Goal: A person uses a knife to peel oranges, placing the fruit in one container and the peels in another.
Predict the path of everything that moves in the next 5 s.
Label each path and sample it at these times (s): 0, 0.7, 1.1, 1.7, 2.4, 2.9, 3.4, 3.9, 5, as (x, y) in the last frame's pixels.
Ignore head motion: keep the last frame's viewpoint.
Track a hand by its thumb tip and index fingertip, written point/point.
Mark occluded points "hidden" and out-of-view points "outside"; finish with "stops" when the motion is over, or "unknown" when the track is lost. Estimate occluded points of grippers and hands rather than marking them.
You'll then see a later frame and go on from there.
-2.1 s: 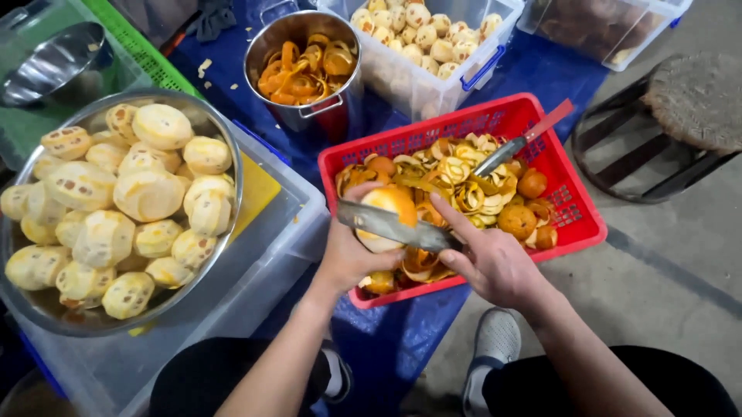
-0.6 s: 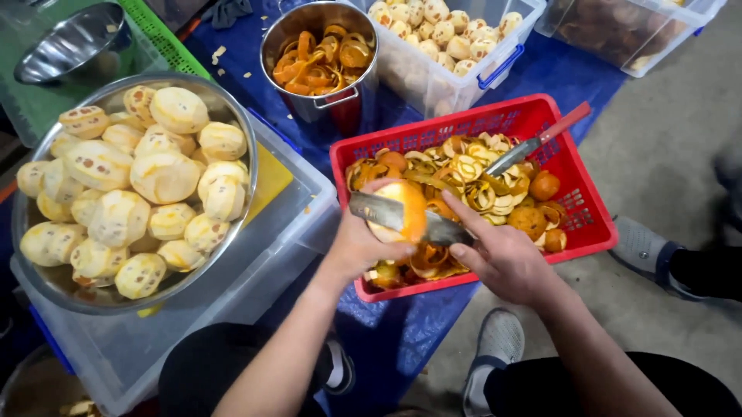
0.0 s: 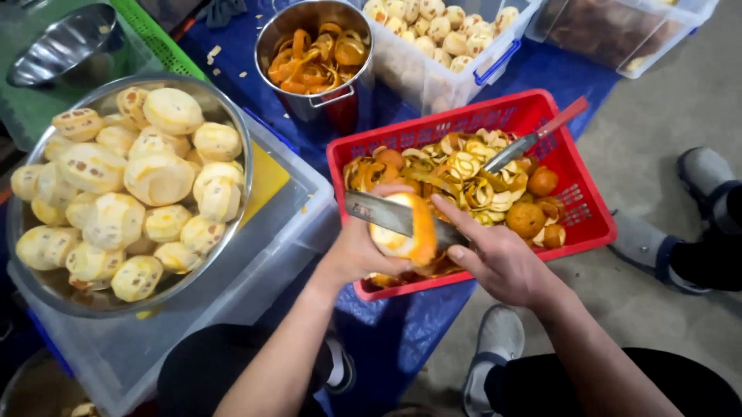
partly peeled orange: (401, 225) (400, 217) (391, 211) (399, 226) (399, 213) (394, 211) (393, 217) (395, 242) (392, 217)
broad-bladed knife with reddish handle: (431, 229) (416, 220) (423, 232) (429, 233) (427, 222) (425, 229) (433, 231) (428, 240) (425, 233)
long strip of orange peel: (424, 232) (415, 236) (403, 236) (419, 252) (428, 249) (411, 241) (418, 241) (430, 260) (410, 245)
left hand: (418, 271)/(409, 185) (424, 246)/(403, 182) (410, 259)/(397, 178) (417, 278)/(419, 191) (423, 256)/(406, 192) (413, 245)/(400, 175) (411, 254)/(402, 180) (412, 293)/(416, 204) (410, 264)/(403, 182)
right hand: (453, 242)/(434, 187) (436, 250)/(422, 202) (441, 254)/(438, 195) (455, 249)/(434, 195) (455, 244)/(433, 201) (447, 255)/(434, 202) (455, 251)/(439, 199) (455, 247)/(430, 197) (450, 255)/(438, 200)

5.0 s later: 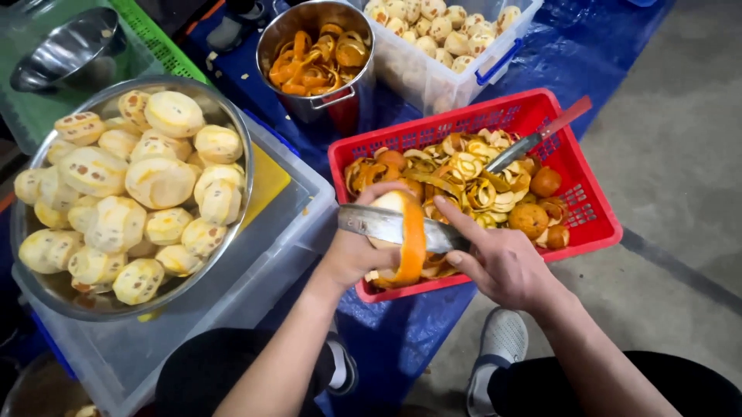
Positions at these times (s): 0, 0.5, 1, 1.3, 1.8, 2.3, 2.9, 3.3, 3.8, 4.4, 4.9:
partly peeled orange: (393, 219) (398, 243) (380, 261) (393, 266) (325, 197) (314, 178) (392, 208) (407, 208) (400, 215) (407, 232) (389, 207)
broad-bladed knife with reddish handle: (427, 235) (418, 230) (409, 239) (411, 235) (424, 188) (400, 128) (422, 232) (425, 229) (429, 229) stops
long strip of orange peel: (412, 247) (422, 256) (411, 266) (423, 274) (421, 213) (305, 74) (305, 74) hidden hidden hidden hidden
left hand: (411, 266)/(404, 184) (422, 258)/(421, 208) (409, 254)/(412, 234) (412, 273)/(420, 246) (352, 206)/(323, 172) (330, 191)/(310, 154) (421, 240)/(388, 179) (423, 238)/(404, 177) (426, 248)/(401, 171) (423, 273)/(416, 190) (408, 242)/(391, 171)
right hand: (452, 257)/(440, 201) (443, 254)/(422, 210) (440, 259)/(415, 214) (437, 255)/(408, 215) (448, 208)/(436, 185) (393, 141)/(418, 115) (442, 253)/(432, 195) (437, 249)/(438, 190) (445, 251)/(436, 195) (450, 251)/(427, 199) (444, 258)/(440, 195)

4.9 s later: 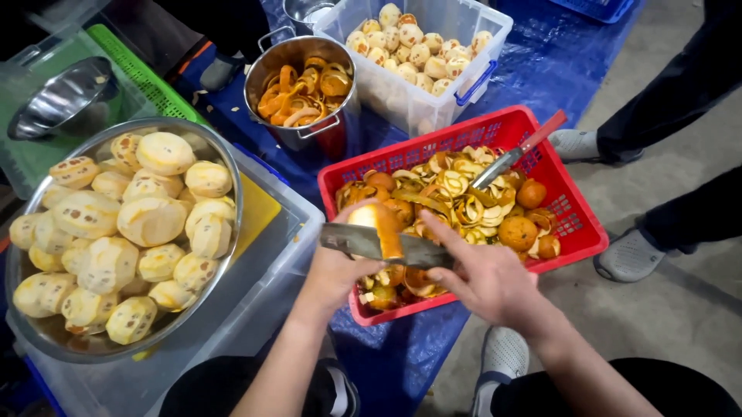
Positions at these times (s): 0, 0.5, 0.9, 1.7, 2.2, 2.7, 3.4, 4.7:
partly peeled orange: (373, 231) (384, 244) (382, 247) (374, 234) (387, 243) (393, 249) (393, 246) (394, 254)
left hand: (394, 264)/(374, 195) (404, 284)/(390, 199) (405, 290)/(393, 203) (387, 272)/(377, 201) (404, 275)/(393, 202) (413, 282)/(396, 209) (402, 269)/(393, 217) (406, 283)/(391, 219)
right hand: (431, 277)/(423, 215) (427, 276)/(412, 220) (442, 266)/(419, 219) (439, 271)/(424, 215) (437, 268)/(419, 218) (436, 263)/(414, 219) (428, 270)/(406, 227) (442, 255)/(423, 205)

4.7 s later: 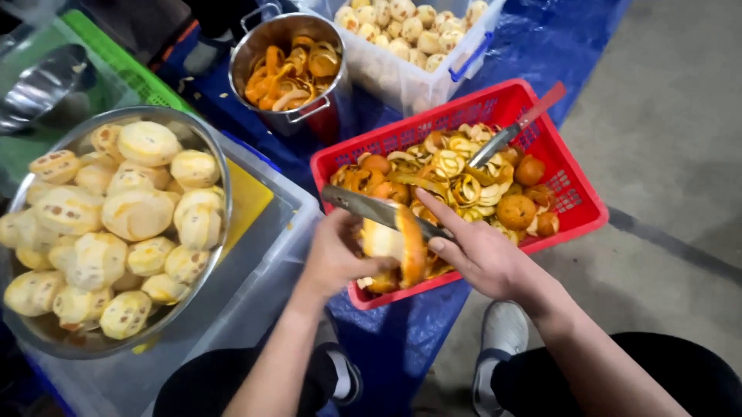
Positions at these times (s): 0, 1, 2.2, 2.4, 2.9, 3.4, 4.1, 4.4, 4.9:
partly peeled orange: (387, 239) (340, 201) (303, 212) (316, 209) (320, 184) (334, 175) (342, 174) (366, 186) (359, 182)
broad-bladed knife with reddish handle: (413, 224) (448, 199) (450, 256) (450, 256) (450, 256) (444, 250) (467, 142) (450, 146) (407, 207)
short pale piece of orange peel: hidden (441, 311) (458, 294) (452, 292) (397, 317) (364, 234) hidden hidden hidden
left hand: (400, 267)/(384, 203) (350, 209)/(330, 185) (302, 233)/(288, 198) (317, 224)/(303, 196) (322, 203)/(308, 168) (332, 204)/(315, 148) (344, 188)/(317, 145) (384, 208)/(345, 148) (392, 213)/(344, 156)
right hand: (437, 237)/(417, 187) (443, 220)/(462, 185) (467, 299)/(473, 285) (468, 298)/(468, 290) (436, 305)/(434, 288) (484, 271)/(472, 242) (457, 192)/(463, 189) (460, 199)/(463, 179) (434, 233)/(428, 187)

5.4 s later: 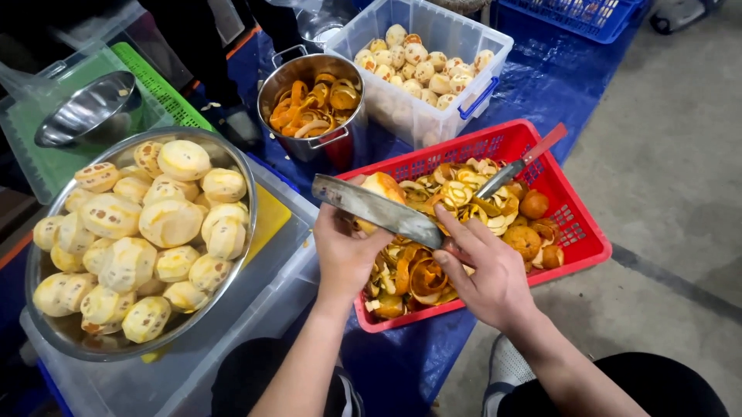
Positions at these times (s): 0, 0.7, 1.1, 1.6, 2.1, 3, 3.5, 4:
partly peeled orange: (378, 203) (385, 211) (397, 221) (410, 231) (426, 237) (402, 214) (408, 225) (391, 215)
broad-bladed knife with reddish handle: (417, 228) (428, 225) (431, 220) (435, 212) (436, 212) (424, 239) (427, 233) (442, 217)
left hand: (405, 231)/(366, 181) (408, 238)/(372, 199) (417, 248)/(384, 201) (427, 254)/(405, 206) (442, 266)/(420, 208) (427, 240)/(392, 189) (432, 255)/(404, 208) (412, 245)/(381, 184)
right hand: (439, 255)/(438, 212) (452, 251)/(444, 217) (458, 251)/(448, 219) (459, 230)/(450, 260) (452, 222)/(445, 249) (441, 263)/(445, 205) (445, 258)/(446, 204) (466, 239)/(454, 195)

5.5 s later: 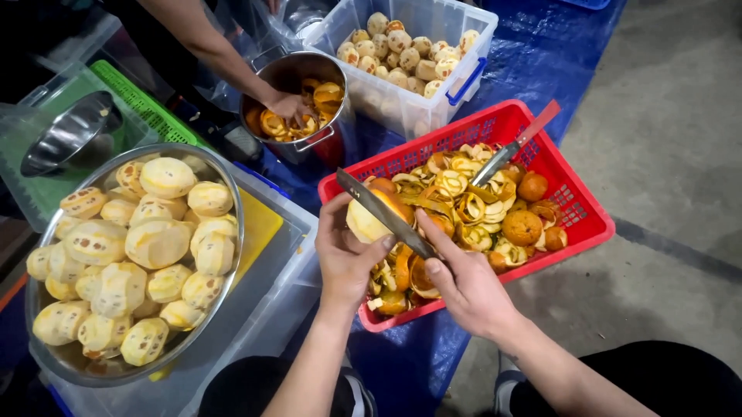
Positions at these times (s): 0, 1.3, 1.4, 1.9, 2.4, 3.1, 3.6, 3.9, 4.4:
partly peeled orange: (376, 217) (384, 221) (378, 220) (376, 221) (377, 224) (373, 229) (382, 240) (393, 258) (381, 226)
broad-bladed knife with reddish handle: (413, 240) (414, 227) (412, 230) (411, 231) (408, 230) (410, 235) (407, 237) (410, 231) (460, 221)
left hand: (401, 240)/(353, 194) (397, 242)/(366, 199) (387, 238)/(359, 196) (369, 232)/(357, 192) (352, 222)/(364, 192) (344, 208)/(375, 197) (363, 218)/(403, 231) (373, 227)/(409, 235) (377, 244)/(366, 195)
right hand: (434, 261)/(419, 216) (431, 244)/(425, 203) (431, 251)/(422, 207) (430, 253)/(418, 206) (427, 250)/(420, 200) (423, 258)/(420, 203) (423, 262)/(413, 202) (425, 253)/(416, 196) (463, 215)/(455, 198)

